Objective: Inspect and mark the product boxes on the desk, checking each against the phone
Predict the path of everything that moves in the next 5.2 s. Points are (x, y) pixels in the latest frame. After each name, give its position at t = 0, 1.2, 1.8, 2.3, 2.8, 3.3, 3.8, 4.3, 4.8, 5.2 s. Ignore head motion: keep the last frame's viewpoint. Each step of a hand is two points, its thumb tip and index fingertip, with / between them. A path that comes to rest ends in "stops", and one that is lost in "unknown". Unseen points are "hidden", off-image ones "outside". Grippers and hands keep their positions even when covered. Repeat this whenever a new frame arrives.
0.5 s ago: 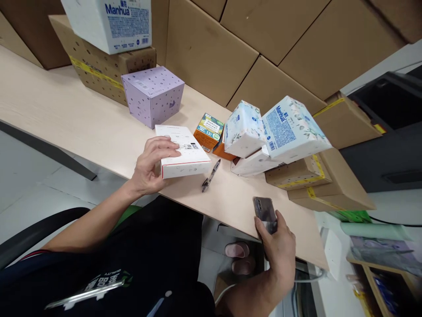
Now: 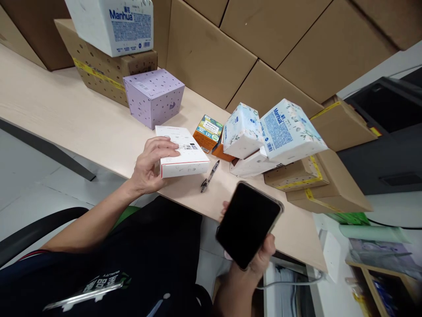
flat white box with red trim: (182, 151) (181, 147) (181, 147) (179, 150) (177, 149) (175, 151) (169, 153) (228, 119) (225, 114) (226, 116)
black and clear pen: (210, 176) (210, 176) (210, 176) (210, 176) (210, 176) (210, 176) (210, 176) (210, 176) (210, 176) (218, 170)
smartphone in clear case: (249, 225) (194, 204) (193, 203) (253, 208) (263, 214) (266, 221) stops
purple dotted box: (154, 98) (154, 98) (154, 98) (154, 98) (154, 98) (154, 98) (154, 98) (155, 94) (148, 106) (138, 146)
left hand: (181, 180)/(179, 156) (178, 173)/(179, 157) (178, 173)/(179, 157) (181, 179)/(181, 158) (179, 177)/(181, 160) (174, 178)/(182, 167) (166, 175)/(172, 163) (164, 117)/(148, 84) (157, 129)/(139, 100) (115, 172)/(112, 133)
right hand: (264, 226)/(234, 202) (217, 192)/(172, 192) (215, 193)/(176, 188) (245, 214)/(264, 200) (255, 212)/(272, 203) (192, 193)/(203, 173) (197, 185)/(200, 171) (218, 143)/(237, 141) (215, 143)/(240, 135) (213, 182)/(212, 170)

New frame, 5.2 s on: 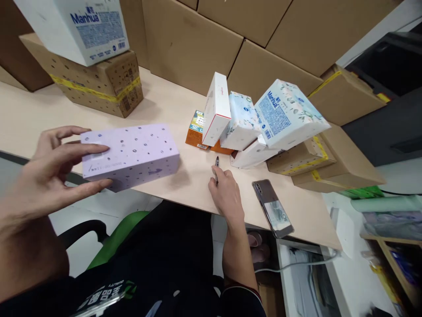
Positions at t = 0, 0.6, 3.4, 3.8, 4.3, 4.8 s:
black and clear pen: (217, 167) (250, 177) (250, 191) (249, 178) (246, 180) (305, 223)
purple dotted box: (131, 157) (200, 178) (199, 191) (203, 179) (204, 164) (207, 171)
left hand: (111, 187)/(101, 147) (174, 195)/(184, 167) (178, 216)/(178, 151) (187, 205)/(178, 142) (191, 195)/(180, 136) (192, 199)/(187, 140)
right hand: (214, 178)/(212, 167) (248, 189)/(245, 183) (203, 204)/(206, 184) (242, 186)/(242, 180) (247, 191)/(242, 181) (298, 226)/(294, 203)

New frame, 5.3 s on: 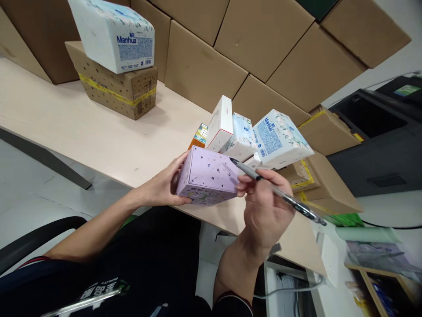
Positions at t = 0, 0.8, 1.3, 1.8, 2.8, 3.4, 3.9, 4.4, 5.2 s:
black and clear pen: (277, 191) (270, 175) (287, 196) (263, 196) (225, 195) stops
smartphone in clear case: (274, 247) (274, 247) (274, 247) (274, 247) (262, 227) (232, 268) (222, 274) (221, 267) (249, 256)
purple dotted box: (208, 176) (207, 175) (209, 175) (211, 174) (206, 172) (207, 174) (200, 180) (198, 181) (206, 188)
left hand: (191, 204)/(194, 150) (192, 204)/(194, 151) (191, 204)/(195, 151) (192, 200)/(196, 149) (189, 199)/(187, 147) (190, 198)/(189, 148) (188, 195)/(193, 155) (188, 196)/(193, 157) (188, 200)/(193, 157)
right hand: (260, 177)/(258, 172) (242, 162)/(237, 167) (266, 175)/(264, 172) (234, 198)/(226, 190) (253, 227)/(266, 216) (254, 248)/(191, 249) (247, 228)/(179, 237) (245, 225)/(196, 217) (275, 243)/(231, 218)

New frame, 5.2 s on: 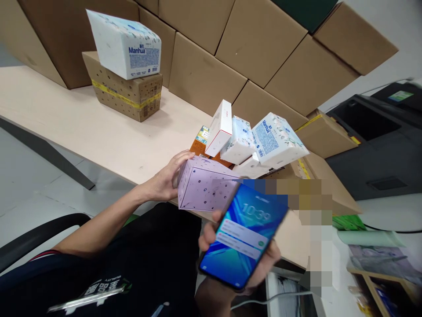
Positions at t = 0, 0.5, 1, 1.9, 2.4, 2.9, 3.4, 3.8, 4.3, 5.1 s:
smartphone in clear case: (243, 234) (272, 224) (263, 221) (263, 220) (266, 227) stops
purple dotted box: (207, 184) (209, 185) (155, 140) (191, 126) stops
Manhua tissue pack: (126, 44) (126, 44) (126, 44) (126, 44) (132, 49) (145, 142) (199, 173) (201, 173) (201, 174) (198, 177)
left hand: (190, 196)/(195, 155) (190, 195)/(194, 154) (142, 171)/(133, 115) (206, 117)/(191, 114) (149, 59)/outside (138, 166)/(114, 123) (187, 187)/(179, 144) (184, 184)/(185, 151) (189, 180)/(184, 150) (180, 176)/(180, 155)
right hand: (270, 233)/(230, 211) (264, 225)/(279, 218) (256, 218)/(268, 212) (253, 215)/(263, 208) (237, 213)/(239, 207) (239, 212)/(240, 207) (228, 199)/(228, 190) (214, 191)/(223, 181) (214, 191)/(223, 186) (214, 198)/(224, 185)

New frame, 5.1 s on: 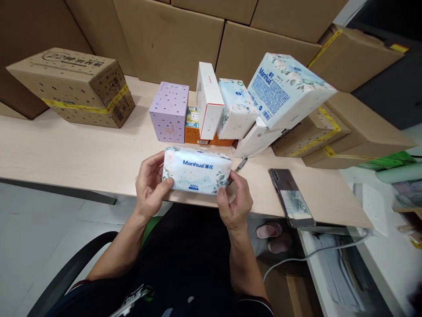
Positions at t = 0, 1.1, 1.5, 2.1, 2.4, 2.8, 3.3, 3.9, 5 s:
black and clear pen: (240, 166) (259, 178) (273, 188) (231, 173) (226, 173) (225, 174) (269, 196) (247, 167) (235, 177)
Manhua tissue pack: (196, 172) (199, 170) (202, 170) (199, 170) (198, 168) (198, 168) (202, 170) (203, 170) (203, 166)
left hand: (175, 178)/(166, 154) (190, 185)/(183, 164) (195, 185)/(193, 179) (192, 184)/(190, 179) (191, 185)/(190, 179) (192, 185)/(191, 179) (192, 186)/(190, 179) (192, 189)/(179, 153) (195, 184)/(173, 146)
right hand: (222, 189)/(229, 171) (242, 179)/(238, 180) (268, 179)/(258, 171) (214, 167)/(213, 174) (210, 168)/(210, 173) (211, 168)/(211, 174) (267, 174)/(262, 173) (246, 175)/(242, 165) unknown

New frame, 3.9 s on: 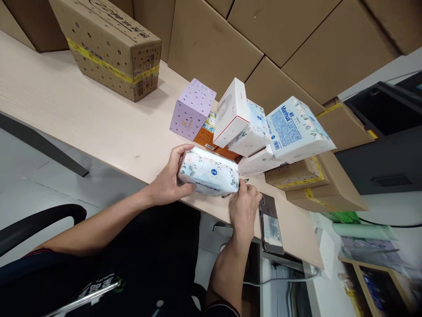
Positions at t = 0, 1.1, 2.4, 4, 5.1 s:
black and clear pen: (245, 182) (234, 187) stops
smartphone in clear case: (271, 224) hidden (209, 204) (284, 224) (270, 219)
Manhua tissue pack: (209, 172) (209, 168) (195, 164) (210, 168) (171, 60)
left hand: (192, 185)/(195, 147) (195, 182)/(190, 139) (193, 185)/(198, 152) (195, 184)/(197, 152) (186, 83)/(150, 32)

